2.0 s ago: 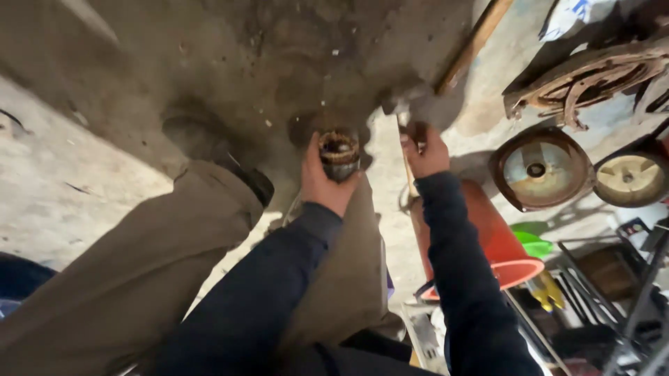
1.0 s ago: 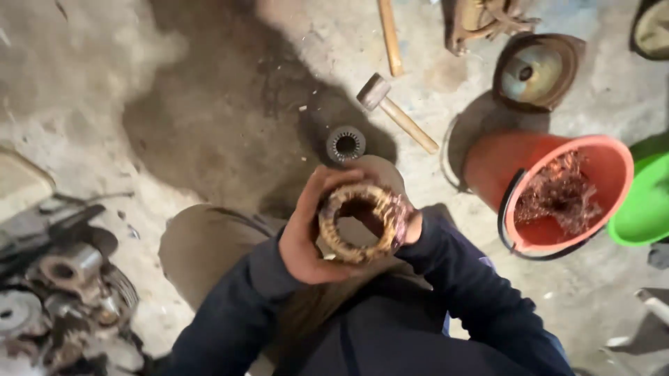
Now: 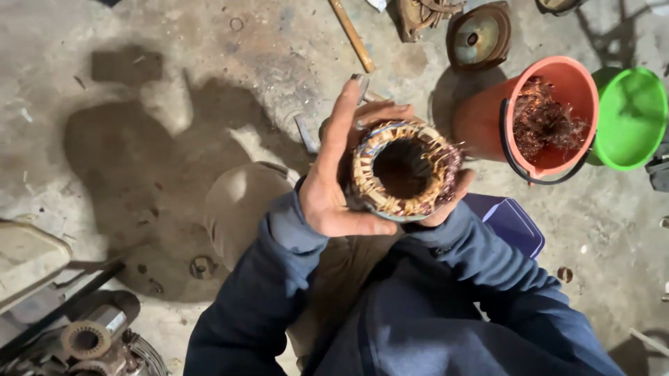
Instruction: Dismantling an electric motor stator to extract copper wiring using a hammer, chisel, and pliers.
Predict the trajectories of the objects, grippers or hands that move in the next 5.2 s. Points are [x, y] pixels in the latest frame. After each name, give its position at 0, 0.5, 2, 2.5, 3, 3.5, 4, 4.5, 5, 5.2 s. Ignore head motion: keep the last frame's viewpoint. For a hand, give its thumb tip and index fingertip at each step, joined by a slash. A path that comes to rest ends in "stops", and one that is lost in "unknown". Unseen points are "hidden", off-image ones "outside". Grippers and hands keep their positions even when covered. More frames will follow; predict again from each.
motor stator with copper windings: [403, 171] [386, 200] [376, 242] [337, 250] [338, 242] [327, 243] [347, 137] [344, 140] [338, 133] [344, 134]
left hand: [392, 230]/[348, 89] [343, 252]/[362, 96] [360, 224]/[377, 141] [365, 189]/[349, 160] [304, 174]/[323, 160] [310, 197]/[331, 169] [332, 150]/[322, 123] [367, 154]/[328, 142] [350, 142]/[326, 140] [355, 141]/[332, 145]
right hand: [469, 174]/[405, 124] [387, 261]/[418, 147] [394, 208]/[389, 187] [319, 218]/[368, 198] [359, 280]/[358, 192] [325, 269]/[361, 198] [356, 133]/[364, 119] [339, 138]/[345, 129] [341, 137]/[334, 115] [346, 134]/[347, 106]

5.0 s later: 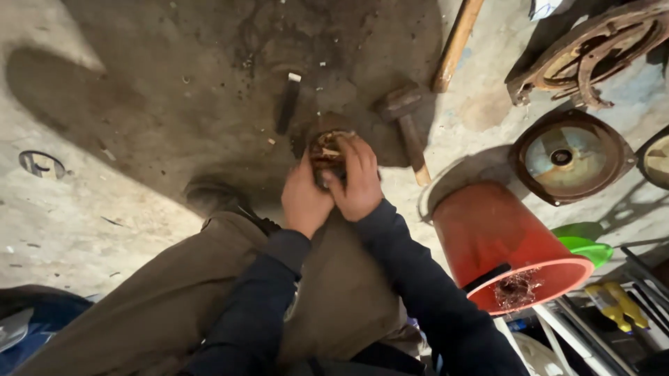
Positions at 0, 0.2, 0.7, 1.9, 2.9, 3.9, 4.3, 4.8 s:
dark steel chisel: [287, 103] [287, 103] [287, 103] [287, 103] [293, 102] [383, 141] [383, 145] [362, 156]
left hand: [335, 174]/[311, 142] [342, 176]/[314, 148] [336, 176]/[317, 148] [336, 177]/[316, 143] [304, 109]/[290, 87] [345, 191]/[332, 144] [345, 193]/[336, 155] [343, 192]/[328, 136]
right hand: [327, 172]/[341, 139] [337, 170]/[368, 133] [336, 171]/[366, 134] [337, 159]/[335, 151] [334, 197]/[369, 144] [395, 145]/[399, 137] [393, 149]/[397, 145] [363, 167]/[361, 143]

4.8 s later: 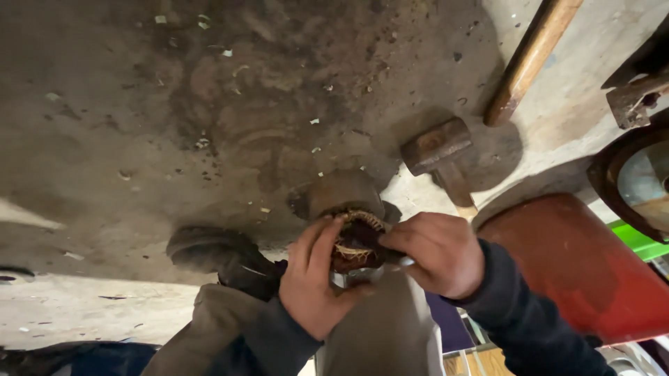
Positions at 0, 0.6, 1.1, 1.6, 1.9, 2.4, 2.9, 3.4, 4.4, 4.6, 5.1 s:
short wooden-handled club hammer: [446, 165] [446, 165] [446, 165] [446, 165] [446, 165] [446, 165] [446, 165] [436, 144] outside [433, 240] [431, 226]
dark steel chisel: [390, 254] [381, 272] [381, 268] [368, 250] [365, 258] [360, 265] [361, 262] [364, 240] [371, 201] stops
left hand: [367, 289]/[335, 219] [368, 296]/[352, 256] [355, 294]/[344, 249] [355, 285]/[337, 223] [358, 282]/[339, 224] [366, 271]/[357, 235] [379, 243]/[363, 219] [371, 221]/[363, 218] [385, 204]/[362, 189] [389, 209]/[366, 189] [390, 209]/[366, 185]
right hand: [392, 263]/[387, 236] [399, 281]/[376, 257] [405, 273]/[380, 250] [382, 258]/[372, 234] [384, 266]/[371, 244] [378, 267]/[368, 248] [358, 295]/[374, 250] [428, 181]/[460, 160] outside [444, 288]/[463, 257] [440, 276]/[458, 247]

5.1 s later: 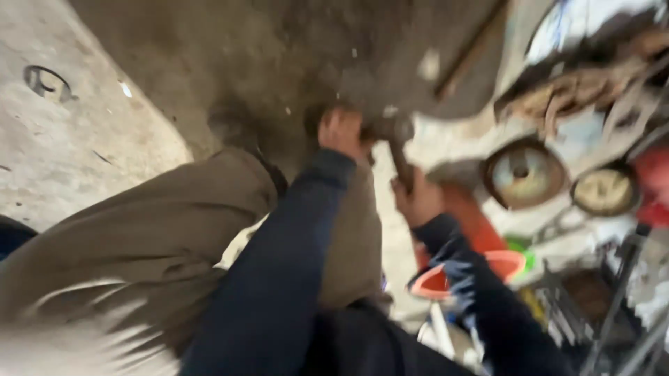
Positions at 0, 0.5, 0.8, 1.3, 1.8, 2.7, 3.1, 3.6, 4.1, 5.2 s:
short wooden-handled club hammer: [397, 149] [405, 143] [550, 173] [426, 149] [394, 138] [396, 144] [415, 153] [379, 156] [386, 154] [414, 121]
dark steel chisel: [365, 133] [363, 135] [363, 135] [363, 138] [356, 131] [355, 133] [346, 146] [335, 142] [347, 146] [347, 146]
left hand: [370, 149]/[362, 128] [372, 143]/[357, 130] [369, 140]/[359, 129] [367, 136]/[357, 126] [370, 145]/[358, 126] [366, 143]/[354, 127] [354, 152]/[343, 131] [347, 143]/[337, 124] [352, 145]/[343, 128] [347, 153]/[350, 139]
right hand: [394, 181]/[407, 170] [411, 191]/[421, 176] [427, 194]/[438, 178] [406, 190]/[420, 159] [400, 170]/[407, 158] [398, 189]/[406, 169] [403, 190]/[410, 178] [375, 183]/[384, 161] [389, 185]/[396, 161] [406, 148]/[423, 133]

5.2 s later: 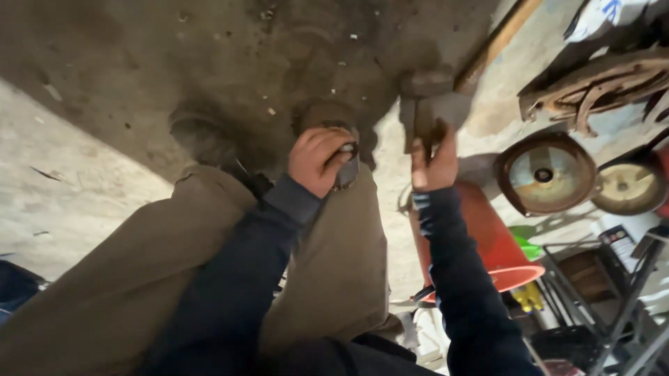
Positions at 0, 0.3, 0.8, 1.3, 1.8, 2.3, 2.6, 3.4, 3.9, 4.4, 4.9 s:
motor stator with copper windings: [343, 162] [347, 157] [335, 158] [326, 163] [328, 157] [327, 154] [327, 155] [331, 152] [333, 152] [336, 167] [330, 160]
dark steel chisel: [346, 148] [344, 151] [345, 143] [287, 57] [234, 157] [292, 152] [304, 148] [316, 158] [318, 152] [320, 147] [321, 141]
left hand: [347, 157]/[350, 140] [362, 158]/[347, 141] [358, 154]/[335, 145] [303, 76]/[262, 79] [245, 166]/[219, 162] [286, 167]/[261, 158] [293, 164]/[273, 155] [309, 159]/[296, 149] [314, 159]/[306, 155] [357, 145]/[361, 131] [340, 147]/[343, 137]
right hand: [418, 144]/[439, 126] [320, 179]/[374, 130] [307, 177]/[353, 132] [309, 185]/[353, 141] [307, 182]/[352, 143] [311, 181]/[356, 141] stops

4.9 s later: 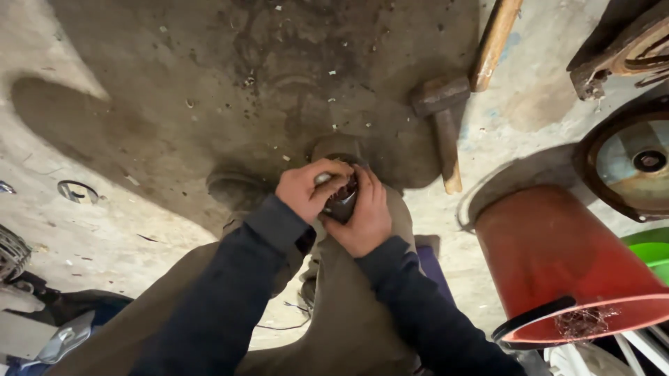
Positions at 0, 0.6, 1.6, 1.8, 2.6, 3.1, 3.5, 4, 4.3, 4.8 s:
short wooden-handled club hammer: [444, 122] [444, 122] [450, 125] [445, 125] [401, 193] [504, 206] [562, 147] [570, 217] [413, 115] [479, 215]
dark steel chisel: [323, 180] [325, 187] [341, 170] [344, 171] [350, 151] [351, 152] [355, 157] [344, 150] [350, 151] [345, 156]
left hand: [343, 181]/[346, 170] [345, 187]/[347, 173] [353, 168]/[335, 153] [355, 169]/[339, 155] [361, 158]/[343, 142] [364, 156]/[342, 141] [364, 155]/[341, 136] [355, 156]/[332, 138] [360, 159]/[338, 138] [354, 155]/[334, 139]
right hand: [326, 216]/[360, 167] [326, 217]/[360, 167] [439, 147]/[449, 126] [441, 156]/[444, 128] [383, 250]/[386, 215] [371, 240]/[389, 192] [436, 229]/[459, 171] [382, 223]/[403, 175] [407, 209]/[436, 159] [400, 240]/[414, 189]

